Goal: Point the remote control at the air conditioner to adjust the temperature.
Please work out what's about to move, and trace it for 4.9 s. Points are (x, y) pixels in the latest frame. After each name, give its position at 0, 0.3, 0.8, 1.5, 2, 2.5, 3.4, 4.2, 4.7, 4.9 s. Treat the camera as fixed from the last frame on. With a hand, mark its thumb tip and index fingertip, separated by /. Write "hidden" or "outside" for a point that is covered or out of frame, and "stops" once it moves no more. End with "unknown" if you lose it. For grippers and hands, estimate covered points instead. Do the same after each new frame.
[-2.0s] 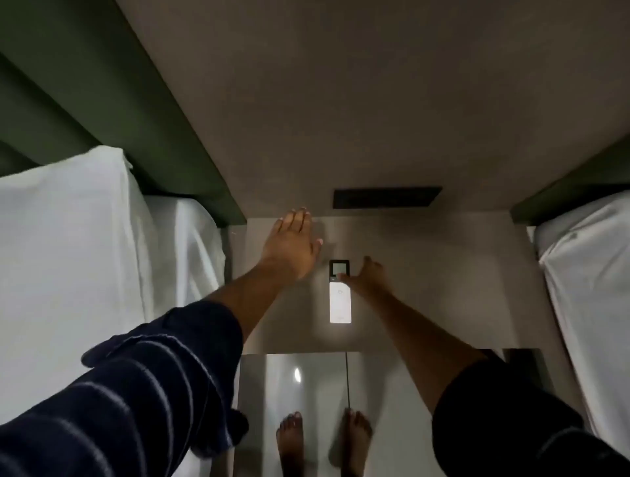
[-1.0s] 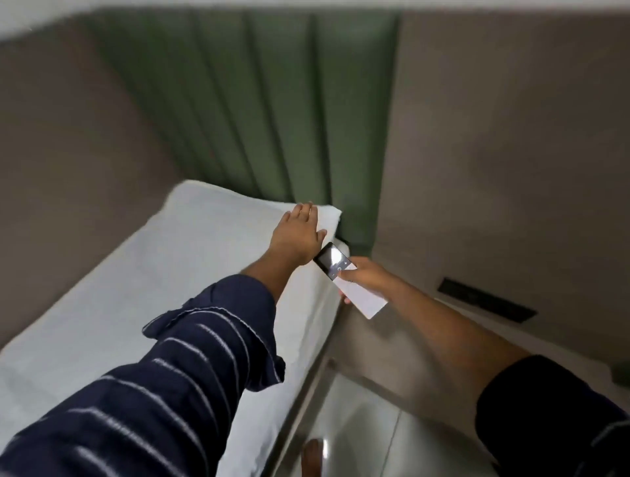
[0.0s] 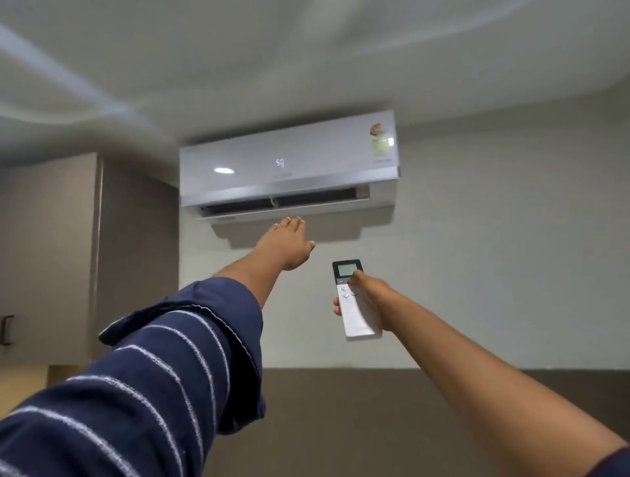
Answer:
white remote control with black top: (356, 299) (349, 273) (354, 269) (347, 274) (342, 276) (341, 275) (339, 277) (334, 271) stops
left hand: (310, 242)/(299, 217) (296, 233)/(285, 210) (296, 227)/(284, 205) (284, 231)/(271, 208) (278, 234)/(266, 210) stops
right hand: (350, 287)/(341, 294) (343, 264)/(336, 271) (345, 257)/(340, 264) (338, 262)/(332, 270) (333, 263)/(326, 272) (333, 262)/(327, 269) (336, 270)/(322, 272) (331, 267)/(320, 269) stops

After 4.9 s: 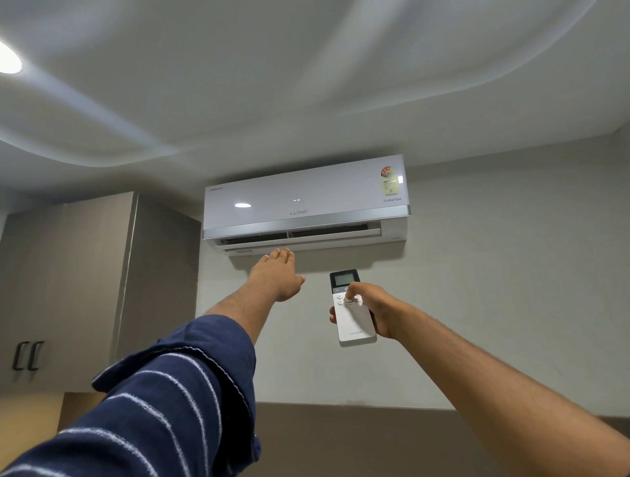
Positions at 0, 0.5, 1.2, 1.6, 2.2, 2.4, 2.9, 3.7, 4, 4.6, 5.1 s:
white remote control with black top: (351, 308) (353, 309) (353, 309) (354, 309) (352, 310) (351, 309) (350, 306) (350, 308) (351, 309) (365, 315) (456, 355)
left hand: (301, 274)/(290, 248) (302, 274)/(291, 248) (302, 274)/(291, 248) (303, 275)/(293, 248) (300, 275)/(290, 247) (300, 275)/(289, 247) (300, 272)/(289, 244) (299, 273)/(289, 245) (300, 275)/(291, 246) (314, 281)/(305, 251) (393, 314)/(380, 282)
right hand: (348, 304)/(340, 306) (350, 305)/(341, 306) (349, 305)/(341, 307) (351, 305)/(342, 307) (348, 306)/(338, 308) (347, 305)/(337, 306) (346, 303)/(336, 304) (347, 305)/(338, 305) (348, 305)/(340, 306) (362, 312)/(352, 312) (450, 350)/(440, 351)

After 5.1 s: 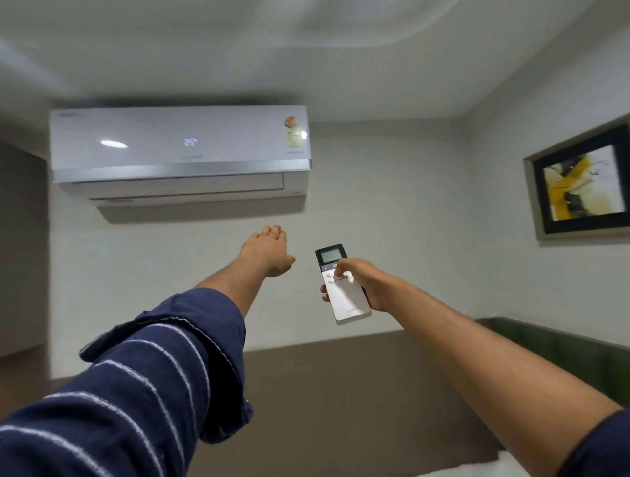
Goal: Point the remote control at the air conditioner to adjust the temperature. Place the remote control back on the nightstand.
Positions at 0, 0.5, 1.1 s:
white remote control with black top: (343, 283) (596, 379) outside
left hand: (290, 254)/(279, 225) (518, 331)/(497, 295) outside
right hand: (338, 279)/(330, 281) (599, 375)/(584, 363) outside

